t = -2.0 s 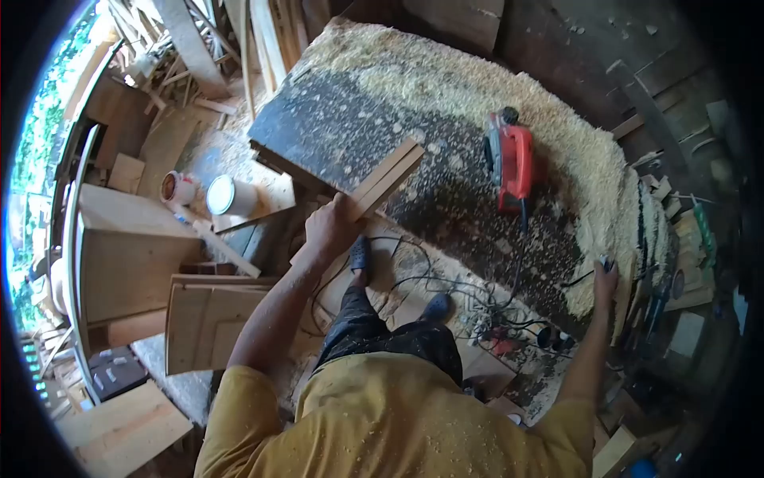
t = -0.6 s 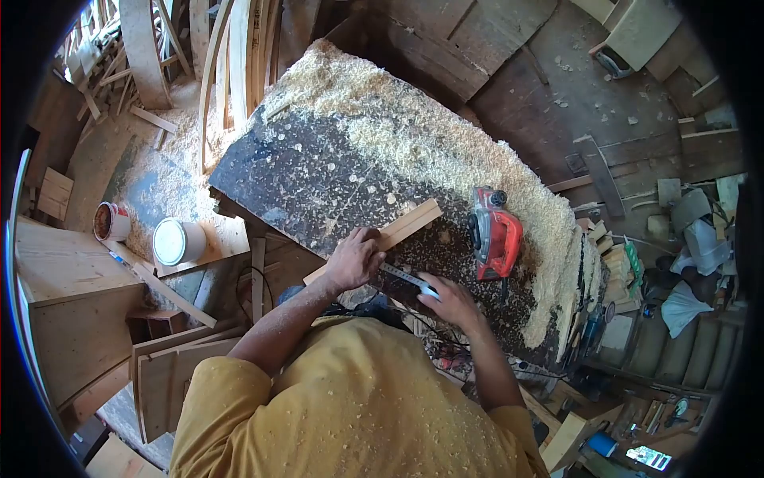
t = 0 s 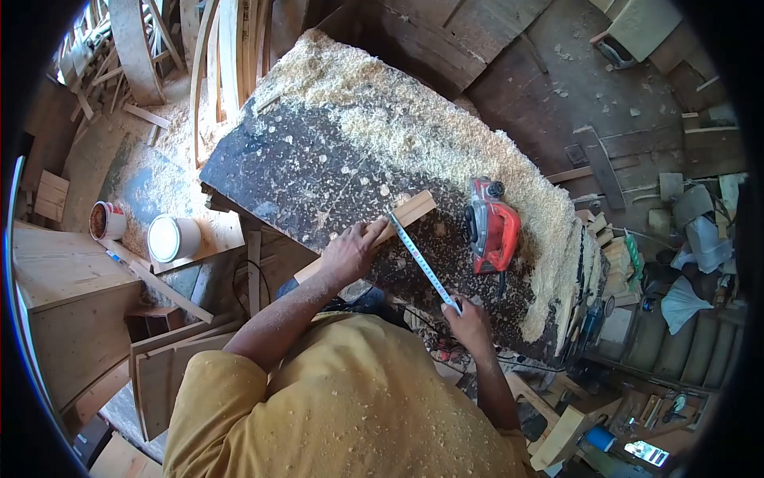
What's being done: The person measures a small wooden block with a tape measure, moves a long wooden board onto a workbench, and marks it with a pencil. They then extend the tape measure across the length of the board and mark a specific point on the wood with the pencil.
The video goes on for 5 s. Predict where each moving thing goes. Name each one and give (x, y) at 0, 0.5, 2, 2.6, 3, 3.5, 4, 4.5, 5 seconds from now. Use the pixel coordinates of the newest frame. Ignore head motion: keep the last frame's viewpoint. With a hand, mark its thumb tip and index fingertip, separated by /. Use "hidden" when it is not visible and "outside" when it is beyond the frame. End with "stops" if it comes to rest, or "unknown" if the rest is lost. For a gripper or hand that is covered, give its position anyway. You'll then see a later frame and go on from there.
blue tape measure: (458, 310) (487, 380) (434, 297) (457, 338) (456, 336) (440, 305) (437, 298) (432, 292) (432, 291)
right hand: (445, 306)/(451, 301) (481, 381)/(487, 370) (424, 294)/(433, 290) (447, 340)/(457, 327) (447, 337)/(454, 329) (431, 301)/(439, 295) (427, 293)/(437, 289) (423, 288)/(434, 283) (422, 288)/(433, 282)

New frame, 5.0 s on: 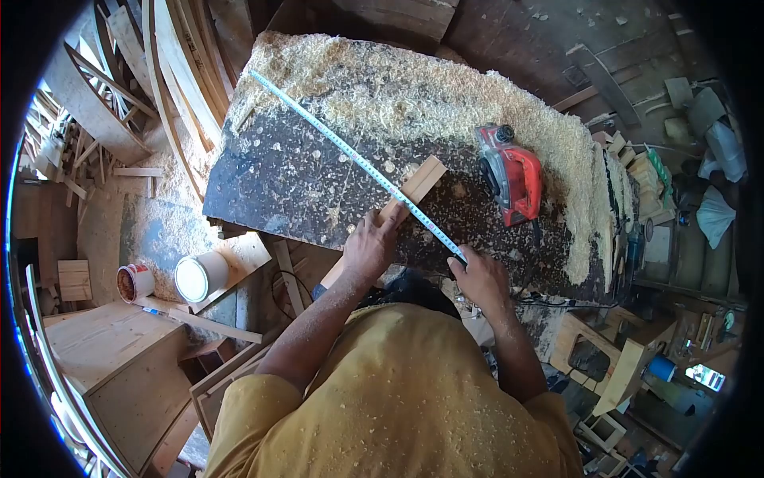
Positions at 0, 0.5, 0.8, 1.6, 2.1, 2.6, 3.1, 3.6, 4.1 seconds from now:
left hand: (388, 233)/(400, 204) (390, 234)/(399, 204) (391, 234)/(399, 204) (392, 249)/(401, 210) stops

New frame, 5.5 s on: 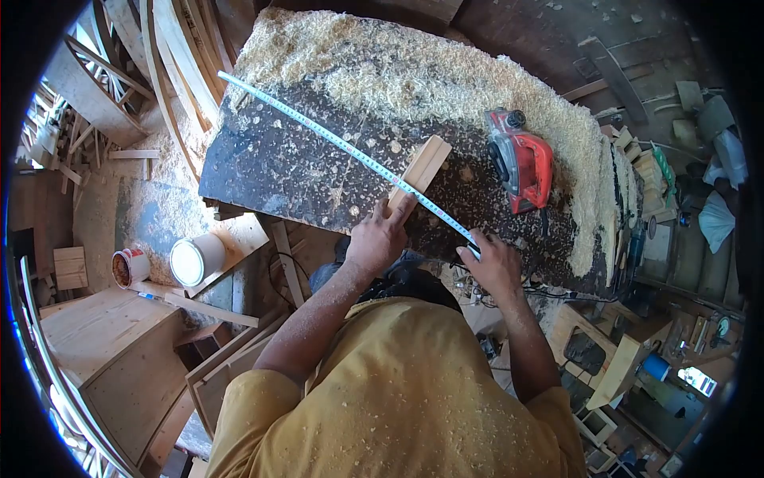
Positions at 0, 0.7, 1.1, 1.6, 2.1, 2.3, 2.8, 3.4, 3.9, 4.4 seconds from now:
short grooved wooden block: (401, 198) (401, 198) (401, 198) (401, 200) (393, 185) (385, 187) (377, 201) stops
blue tape measure: (475, 251) (475, 251) (476, 252) (479, 247) (484, 295) (471, 294) (444, 288) (313, 367) (316, 317) (132, 191)
dark pencil: hidden hidden hidden hidden hidden (486, 278) hidden hidden (308, 299) (118, 171)
left hand: (395, 230)/(411, 194) (396, 230)/(411, 195) (397, 231)/(412, 194) (397, 227)/(392, 189) (376, 193)/(362, 181) (356, 238)/(343, 218) (405, 418)/(406, 420) (302, 412)/(302, 410) (221, 416)/(217, 412) unknown
right hand: (462, 249)/(472, 230) (462, 249)/(473, 229) (462, 250)/(473, 229) (467, 249)/(473, 237) (484, 287)/(488, 270) (468, 284)/(465, 271) (445, 273)/(415, 273) (297, 357)/(293, 357) (297, 303)/(295, 295) (122, 192)/(127, 183)

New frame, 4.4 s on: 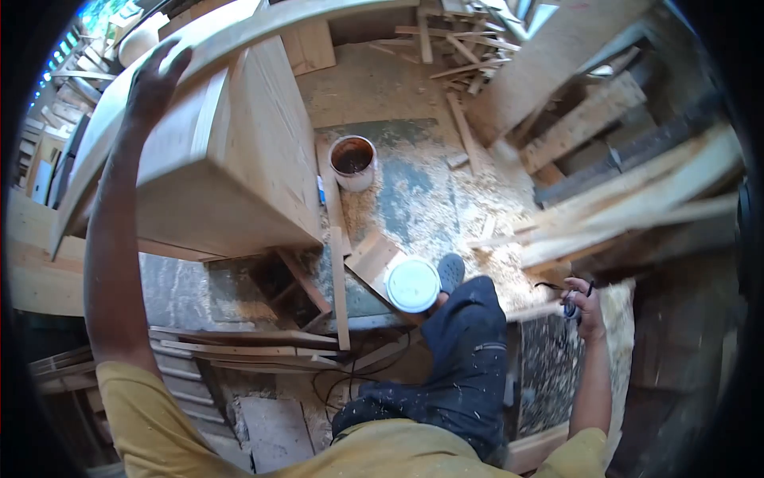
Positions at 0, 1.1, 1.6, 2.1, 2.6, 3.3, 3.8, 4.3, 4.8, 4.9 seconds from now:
blue tape measure: (571, 308) outside outside outside outside outside outside hidden hidden hidden
long wooden board: (191, 66) outside outside outside outside outside outside stops
dark pencil: (590, 289) outside hidden hidden hidden hidden hidden outside outside outside
left hand: (187, 52)/(175, 41) (184, 102)/(149, 113) (154, 66)/(146, 105) outside outside outside outside outside outside outside
right hand: (572, 296)/(566, 282) outside outside outside outside outside outside outside outside outside

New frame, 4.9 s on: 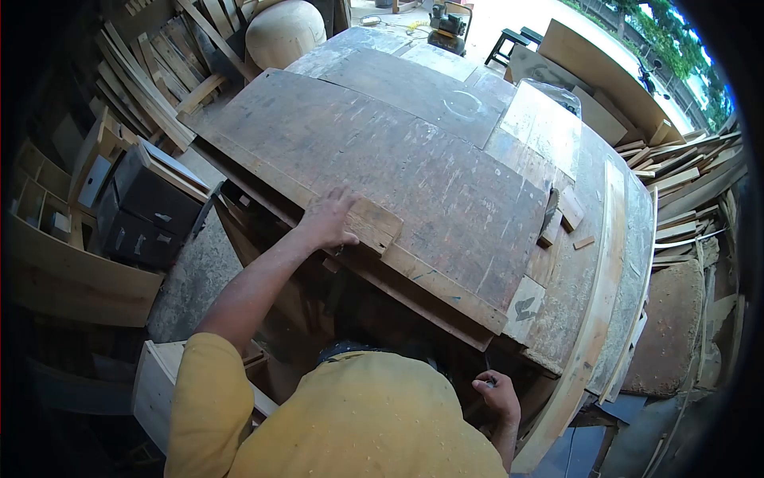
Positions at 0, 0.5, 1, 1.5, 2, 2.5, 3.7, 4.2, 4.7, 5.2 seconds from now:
blue tape measure: hidden hidden hidden hidden outside outside hidden hidden (594, 340) (593, 350)
long wooden board: (602, 305) (602, 305) (602, 305) (602, 305) (586, 342) (583, 335) (423, 232) (422, 225) (418, 236) (425, 233)
dark pencil: (487, 381) (495, 379) hidden hidden hidden hidden (592, 353) (552, 302) (587, 337) (537, 308)
chunky brown wood block: (372, 226) (354, 168) (206, 420) (205, 447) hidden hidden hidden hidden hidden hidden
left hand: (351, 238)/(353, 197) (361, 198)/(329, 148) (220, 427)/(190, 422) (188, 425)/(172, 421) (345, 327)/(350, 316) (582, 353)/(573, 354) (419, 237)/(427, 235) (462, 227)/(455, 211) (458, 241)/(451, 223) (451, 236)/(443, 220)
right hand: (474, 384)/(477, 382) (482, 386)/(484, 385) (447, 402)/(447, 400) (486, 429)/(486, 431) (516, 470)/(508, 474) (501, 477)/(500, 469) (579, 346)/(573, 358) (544, 301)/(544, 311) (593, 343)/(593, 337) (529, 306)/(524, 315)

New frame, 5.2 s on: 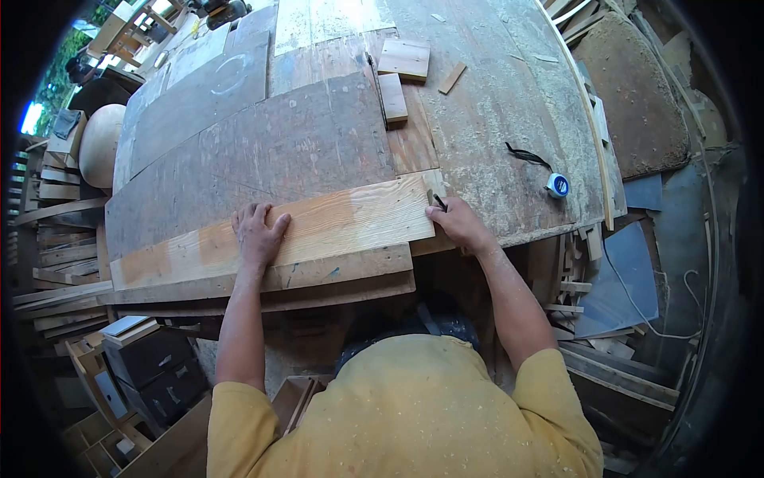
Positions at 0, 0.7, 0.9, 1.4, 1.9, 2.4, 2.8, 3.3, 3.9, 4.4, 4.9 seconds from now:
long wooden board: (269, 233) (256, 236) stops
dark pencil: (439, 202) (417, 208) (423, 209) (419, 122) (428, 25) (493, 307) (579, 282) hidden hidden (467, 309) (305, 269)
narrow wood offcut: (392, 98) (392, 98) (392, 98) (392, 98) (393, 17) stops
wide pale wood offcut: (405, 59) (405, 59) (405, 59) (405, 59) outside outside stops
left hand: (285, 217)/(270, 208) (269, 221)/(254, 211) (273, 227)/(251, 207) (297, 247)/(261, 228) (291, 244)/(262, 227) (289, 241)/(264, 225) (331, 279)/(309, 226) (329, 280)/(310, 224) (331, 278)/(309, 225) (323, 282)/(305, 229) (291, 280)/(267, 237)
right hand: (426, 209)/(432, 218) (405, 211)/(412, 215) (407, 215)/(416, 218) (415, 134)/(412, 103) (428, 28)/(432, 21) (478, 307)/(474, 310) (571, 276)/(566, 271) (559, 223)/(555, 221) (552, 225)/(550, 224) (462, 302)/(461, 296) (304, 266)/(304, 245)

